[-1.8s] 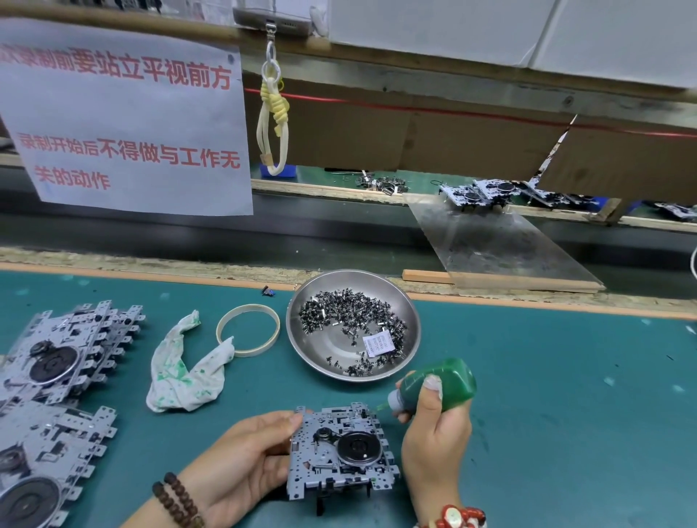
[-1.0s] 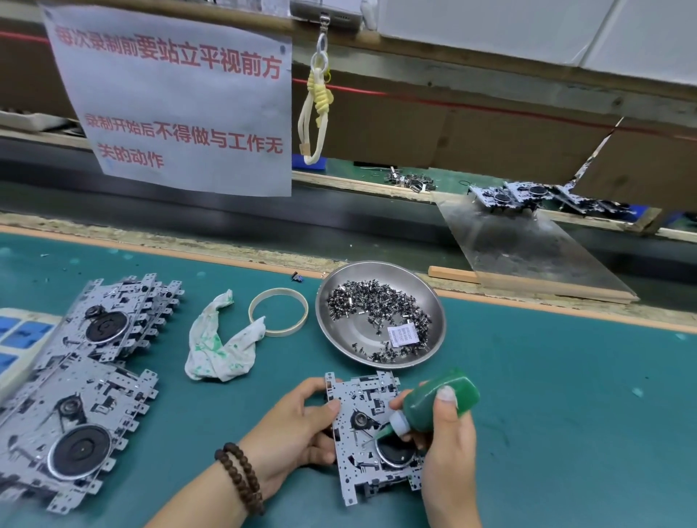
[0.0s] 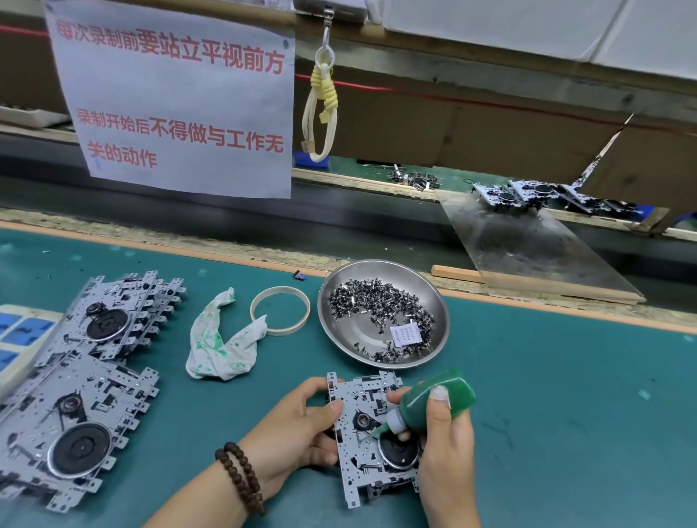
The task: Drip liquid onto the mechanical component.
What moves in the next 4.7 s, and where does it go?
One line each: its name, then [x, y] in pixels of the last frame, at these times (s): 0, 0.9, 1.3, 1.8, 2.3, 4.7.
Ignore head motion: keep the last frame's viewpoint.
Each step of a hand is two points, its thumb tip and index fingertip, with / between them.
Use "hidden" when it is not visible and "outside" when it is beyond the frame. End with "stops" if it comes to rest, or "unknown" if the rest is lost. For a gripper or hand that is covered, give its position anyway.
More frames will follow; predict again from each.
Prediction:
green squeeze bottle: [431, 403] [430, 402] [428, 401] [433, 399] [510, 432] [428, 396]
metal cassette mechanism with black wheel: [375, 437] [374, 437] [374, 438] [376, 431] [410, 467] hidden
left hand: [345, 400]/[352, 390] [346, 401]/[353, 391] [346, 401]/[352, 389] [347, 393]/[351, 381] [370, 425]/[377, 410] unknown
right hand: [434, 393]/[406, 396] [434, 394]/[405, 398] [428, 393]/[406, 395] [440, 390]/[404, 394] [535, 416]/[490, 404] unknown

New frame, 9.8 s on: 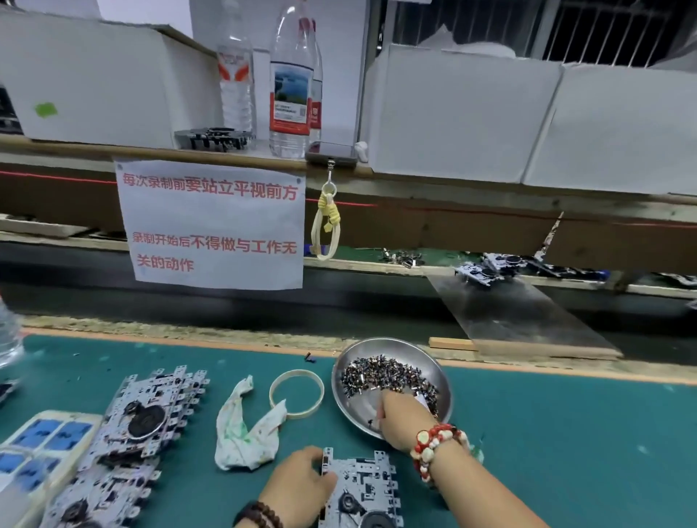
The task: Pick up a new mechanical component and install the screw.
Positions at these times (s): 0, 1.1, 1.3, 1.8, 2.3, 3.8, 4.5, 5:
metal cassette mechanism with black wheel: [360, 495] [356, 524] stops
left hand: [335, 466]/[338, 452] [347, 456]/[360, 438] [345, 456]/[361, 440] [345, 460]/[360, 443] [345, 460]/[361, 444] [363, 460]/[373, 459] [369, 456]/[367, 466] [369, 459]/[367, 469]
right hand: [384, 408]/[379, 402] [372, 469]/[368, 461] [377, 476]/[374, 465] [377, 475]/[378, 466] [379, 469]/[373, 467] [371, 472]/[370, 478] [371, 474]/[371, 476] [374, 484]/[369, 473]

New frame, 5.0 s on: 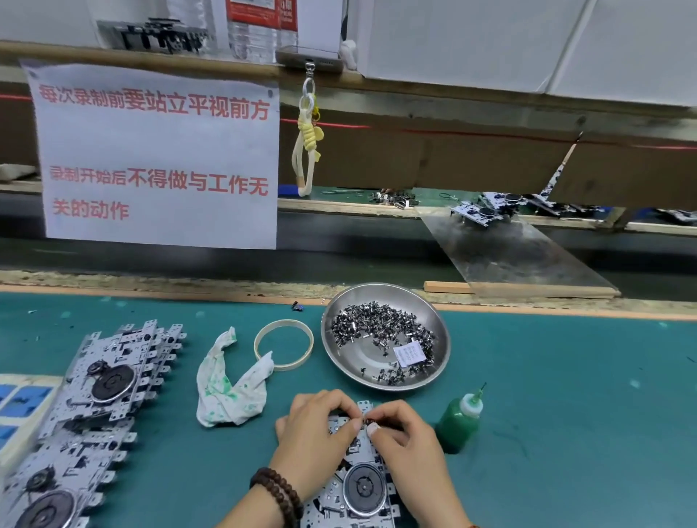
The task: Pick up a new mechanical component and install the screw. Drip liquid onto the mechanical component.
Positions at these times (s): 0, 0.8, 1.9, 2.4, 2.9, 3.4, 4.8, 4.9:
green squeeze bottle: [458, 424] [458, 424] [458, 422] [465, 430] [490, 413] [497, 437] [490, 443] [491, 443]
metal cassette mechanism with black wheel: [351, 477] [358, 479] [351, 496] [358, 492] [376, 484] [380, 491] [393, 502] [393, 502]
left hand: [363, 410]/[361, 421] [364, 423]/[379, 427] [320, 444]/[317, 411] [320, 467]/[324, 442] [343, 462]/[334, 439] [350, 465]/[344, 422] [354, 470]/[370, 450] [353, 470]/[369, 450]
right hand: [369, 432]/[363, 423] [367, 425]/[367, 412] [421, 418]/[436, 398] [460, 428]/[459, 419] [477, 423]/[480, 380] [492, 420]/[491, 420] [490, 425]/[473, 426] [488, 424]/[471, 426]

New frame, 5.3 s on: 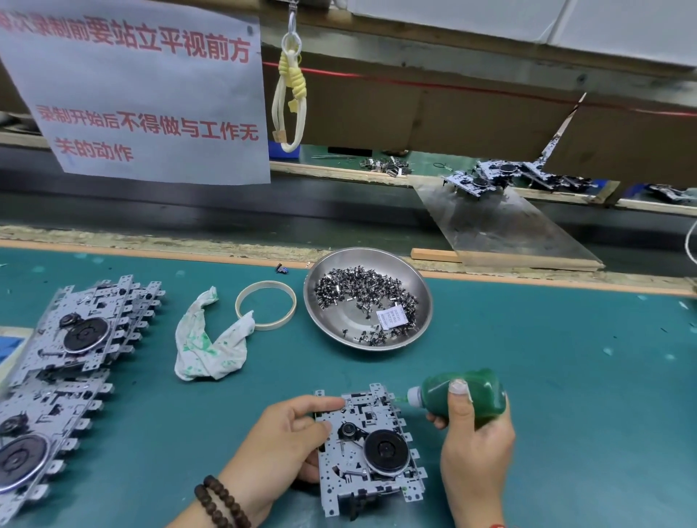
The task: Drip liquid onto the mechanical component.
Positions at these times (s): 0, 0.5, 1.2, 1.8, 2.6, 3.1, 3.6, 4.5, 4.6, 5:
green squeeze bottle: [460, 395] [458, 397] [456, 396] [458, 398] [487, 399] [452, 428] [440, 427] stops
metal cassette mechanism with black wheel: [368, 447] [368, 446] [369, 446] [369, 446] [368, 451] [382, 453] stops
left hand: [330, 419]/[348, 402] [331, 418]/[348, 402] [333, 420]/[349, 402] [332, 419]/[349, 401] [334, 421]/[352, 403] [348, 421]/[361, 393] [349, 428]/[356, 385] stops
right hand: [451, 382]/[452, 383] [459, 388]/[450, 372] [459, 389]/[444, 383] [461, 390]/[449, 391] [504, 385]/[473, 389] [460, 416]/[430, 421] [439, 411]/[420, 420] [437, 417]/[421, 418] stops

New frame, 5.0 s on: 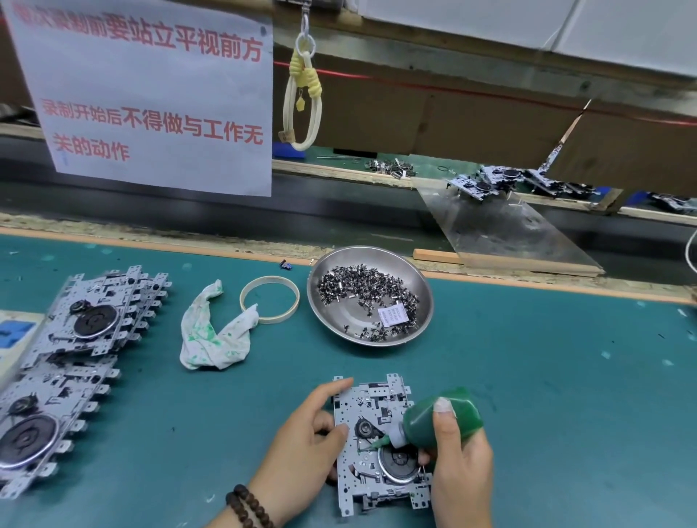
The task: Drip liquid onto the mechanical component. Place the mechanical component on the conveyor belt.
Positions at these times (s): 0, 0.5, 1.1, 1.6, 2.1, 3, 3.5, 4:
green squeeze bottle: [438, 420] [471, 418] [459, 397] [444, 399] [444, 399] hidden hidden hidden
metal cassette mechanism with black wheel: [380, 443] [375, 420] [367, 408] [392, 334] [514, 308] hidden hidden [484, 157]
left hand: [347, 421]/[359, 380] [337, 409]/[350, 363] [329, 392]/[338, 350] [350, 309]/[360, 263] [458, 276]/[482, 224] unknown
right hand: [436, 412]/[420, 411] [487, 391]/[456, 409] [432, 421]/[450, 380] [507, 445]/[483, 411] [550, 365]/[524, 359] unknown

